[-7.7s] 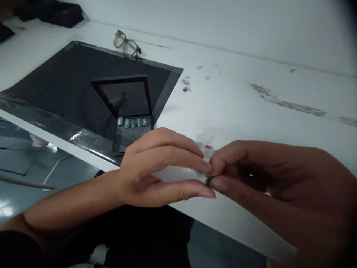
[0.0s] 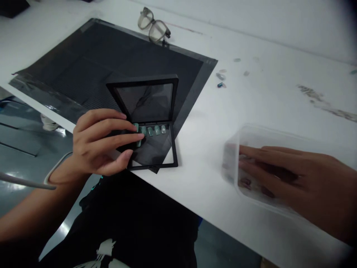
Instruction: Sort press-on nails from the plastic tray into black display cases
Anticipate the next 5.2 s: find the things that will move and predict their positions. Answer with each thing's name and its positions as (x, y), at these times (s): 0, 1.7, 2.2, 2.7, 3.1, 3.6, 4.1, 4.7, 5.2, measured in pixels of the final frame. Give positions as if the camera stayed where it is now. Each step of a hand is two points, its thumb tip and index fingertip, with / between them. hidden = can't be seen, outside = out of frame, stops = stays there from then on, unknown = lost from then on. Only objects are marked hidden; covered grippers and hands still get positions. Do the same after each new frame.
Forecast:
green press-on nail: hidden hidden hidden (199, 160) (173, 154) (154, 150) (149, 149) (142, 143) (142, 141)
left hand: (133, 151)/(142, 141) (119, 159)/(135, 136) (128, 154)/(133, 136) (126, 155)/(131, 136) (127, 150)/(131, 138) (136, 155)/(139, 143) (129, 151)/(132, 143) (127, 151)/(127, 146) (127, 151)/(129, 147)

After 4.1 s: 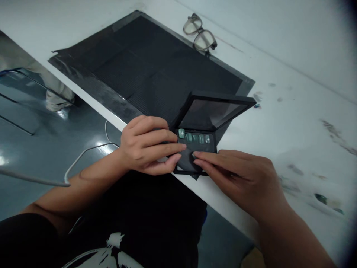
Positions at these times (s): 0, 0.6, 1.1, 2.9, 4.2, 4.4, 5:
green press-on nail: (194, 156) (188, 149) stops
left hand: (180, 155)/(185, 148) (177, 154)/(177, 149) (176, 155)/(178, 151) (324, 218)/(302, 189) (319, 228)/(304, 200) (315, 229)/(320, 201) unknown
right hand: (200, 161)/(195, 157) (191, 155)/(188, 148) (196, 157)/(191, 148) (345, 197)/(343, 184) unknown

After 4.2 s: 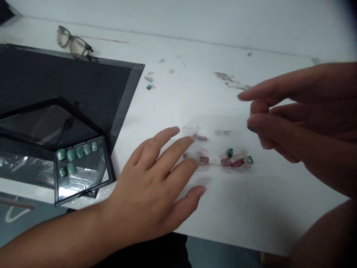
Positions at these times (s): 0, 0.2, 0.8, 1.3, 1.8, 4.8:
left hand: (204, 191)/(195, 166) (203, 193)/(201, 161) unknown

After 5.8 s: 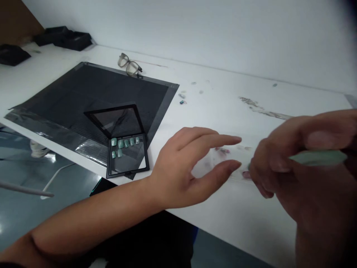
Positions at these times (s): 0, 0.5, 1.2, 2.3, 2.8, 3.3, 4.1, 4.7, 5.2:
green press-on nail: (318, 158) (248, 164) (245, 186) (240, 184) (221, 183) (185, 193) (161, 189) (155, 187) (158, 193)
left hand: (244, 166)/(246, 144) (239, 168)/(244, 169) (227, 183)/(234, 187) (240, 193)/(216, 201) (209, 183)/(215, 187) unknown
right hand: (305, 148)/(299, 147) (232, 157)/(238, 161) (240, 165)/(244, 158) (234, 183)/(233, 174) (217, 189)/(213, 172) (190, 189)/(178, 182) (168, 195)/(154, 182) (167, 191)/(149, 180) (168, 192)/(155, 186)

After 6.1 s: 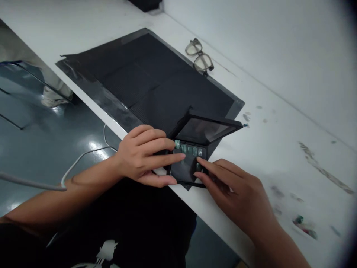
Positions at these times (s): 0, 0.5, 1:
green press-on nail: (199, 167) (197, 168) (191, 165)
left hand: (176, 182)/(183, 156) (174, 173)/(180, 157) (174, 166)/(178, 156)

